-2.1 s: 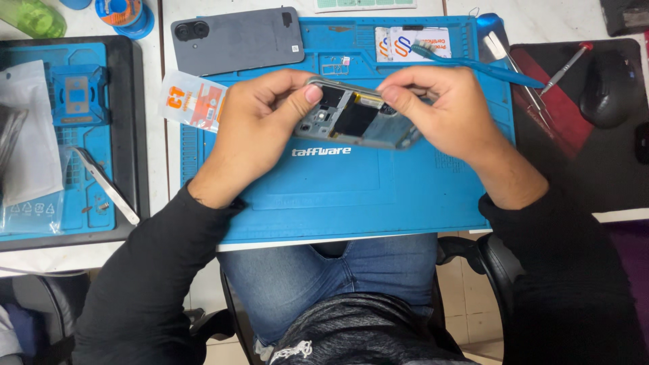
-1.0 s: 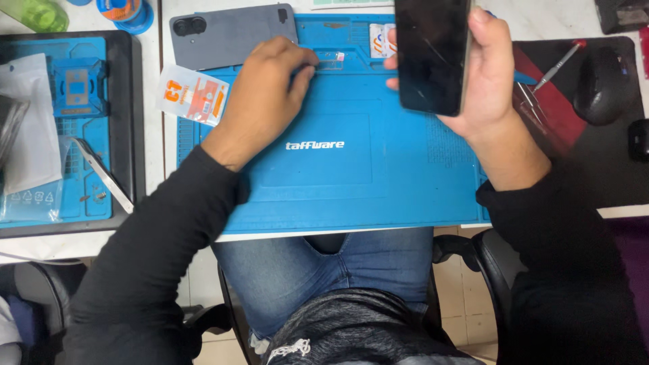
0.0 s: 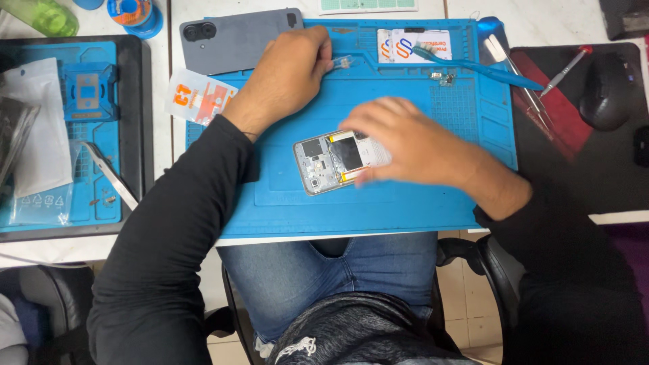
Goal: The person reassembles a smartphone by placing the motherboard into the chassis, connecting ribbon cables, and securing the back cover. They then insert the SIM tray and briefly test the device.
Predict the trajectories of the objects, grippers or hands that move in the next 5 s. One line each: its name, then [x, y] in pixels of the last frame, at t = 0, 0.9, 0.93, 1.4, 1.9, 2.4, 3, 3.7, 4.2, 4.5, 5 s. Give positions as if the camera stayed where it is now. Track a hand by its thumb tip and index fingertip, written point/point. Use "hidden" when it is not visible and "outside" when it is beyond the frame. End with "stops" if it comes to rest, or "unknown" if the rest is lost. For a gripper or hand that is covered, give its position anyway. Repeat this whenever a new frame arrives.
small silver SIM tray: [336, 64] [324, 67] [324, 67] [323, 62] [328, 63] [338, 70] [362, 76] [391, 134] [389, 149] stops
tiny white SIM card: [345, 62] [345, 63] [345, 63] [346, 63] hidden hidden [377, 66] [414, 125] [413, 137] stops
left hand: [326, 61]/[321, 60] [311, 62]/[318, 60] [311, 63]/[317, 61] [308, 58]/[314, 56] [313, 59]/[318, 56] [324, 66]/[330, 64] [350, 76]/[359, 65] [360, 145]/[363, 137] [358, 149]/[363, 147] stops
right hand: [361, 175]/[347, 123] [348, 67]/[349, 60] [348, 66]/[350, 59] [350, 66]/[350, 59] [351, 71]/[354, 61] [370, 65]/[371, 53] [388, 67]/[374, 50] [423, 135]/[438, 108] [423, 149]/[436, 122] stops

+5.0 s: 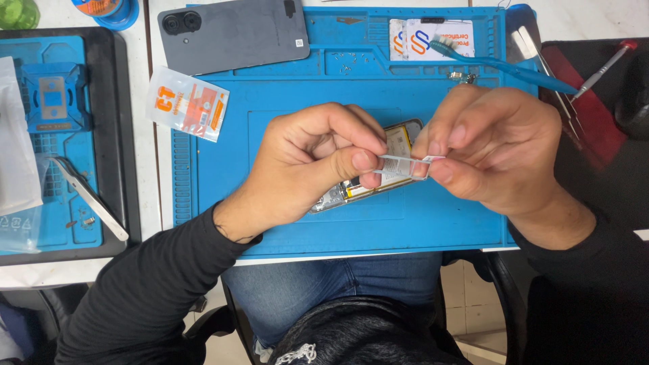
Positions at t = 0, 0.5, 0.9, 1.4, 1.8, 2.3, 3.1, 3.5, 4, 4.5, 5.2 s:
smartphone with its back cover off: [367, 172] [367, 172] [367, 172] [367, 172] [367, 172] [366, 170] [409, 90] [402, 105] [387, 97] [375, 96] [388, 118]
small silver SIM tray: [402, 166] [384, 117] [376, 117] [369, 106] [355, 99] [307, 53] [324, 55] [331, 60] [319, 48] [309, 46] [331, 66]
tiny white SIM card: [431, 158] [403, 110] hidden hidden hidden [322, 53] [343, 54] [352, 59] hidden hidden hidden
left hand: [364, 159]/[370, 153] [362, 117]/[368, 110] [364, 113]/[369, 107] [363, 103]/[364, 93] [358, 105]/[359, 92] [318, 55]/[317, 48] [333, 58]/[335, 46] [340, 63]/[343, 50] [324, 46]/[324, 41] [316, 38]/[316, 38] [342, 68]/[343, 59]
right hand: [435, 161]/[452, 134] [411, 105]/[407, 101] [394, 123]/[390, 94] [382, 110]/[385, 82] [372, 104]/[377, 80] [376, 198]/[344, 134] [467, 59]/[368, 80] [462, 60]/[370, 75] [440, 59]/[360, 80] [426, 58]/[349, 84] [385, 108]/[369, 72]

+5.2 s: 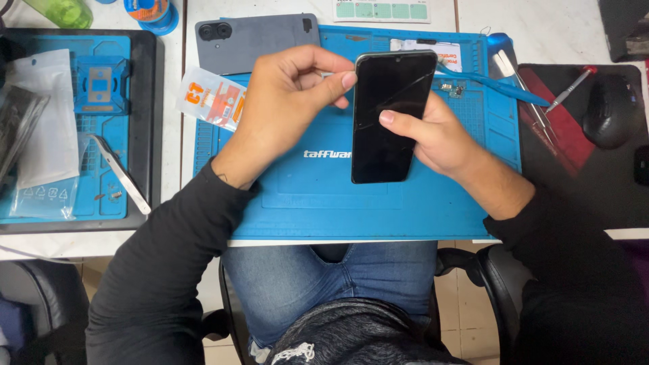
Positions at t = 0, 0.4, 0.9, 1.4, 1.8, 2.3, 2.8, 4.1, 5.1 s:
smartphone with its back cover off: [389, 117] [396, 120] [397, 123] [403, 125] [396, 134] [411, 107] [366, 88] [358, 77] [357, 80]
small silver SIM tray: [340, 77] [348, 81] [353, 87] [359, 94] hidden hidden hidden hidden hidden
left hand: [349, 79]/[350, 72] [358, 86]/[363, 75] [363, 88]/[360, 83] [346, 89]/[365, 76] [361, 99]/[376, 74] [356, 80]/[365, 63] [349, 85]/[359, 54] [350, 93]/[350, 48] [349, 92]/[347, 45]
right hand: [385, 119]/[372, 88] [396, 114]/[399, 49] [391, 105]/[396, 46] [397, 107]/[398, 50] [386, 117]/[383, 65] [399, 97]/[422, 41] [384, 111]/[401, 56] [382, 119]/[397, 43] [386, 117]/[395, 45]

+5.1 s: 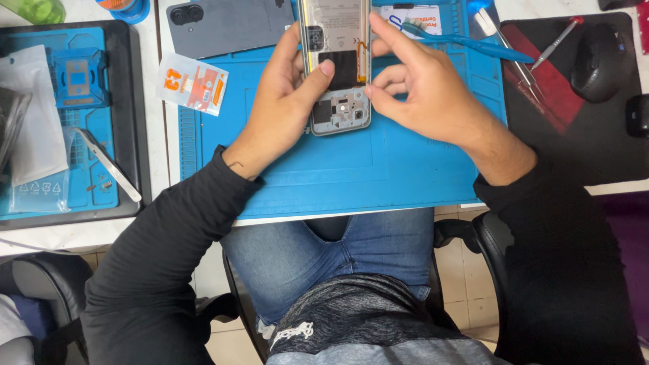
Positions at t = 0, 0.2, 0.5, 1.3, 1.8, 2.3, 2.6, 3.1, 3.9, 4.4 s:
smartphone with its back cover off: [337, 55] [338, 54] [341, 56] [343, 58] [326, 49] [331, 55] [343, 74] [328, 91] [347, 114] [347, 112]
left hand: [331, 68]/[326, 19] [333, 71]/[326, 19] [339, 79]/[321, 26] [341, 88]/[320, 31] [319, 61]/[309, 12] [321, 61]/[323, 17] [327, 69]/[347, 43] [317, 89]/[343, 53] [349, 103]/[349, 57] [335, 67]/[341, 44]
right hand: [372, 91]/[374, 15] [372, 91]/[373, 13] [371, 85]/[376, 22] [369, 84]/[380, 79] [371, 83]/[370, 72] [373, 90]/[371, 90] [377, 100]/[379, 102] outside/[446, 3] [375, 50]/[365, 50] [375, 52]/[339, 35]

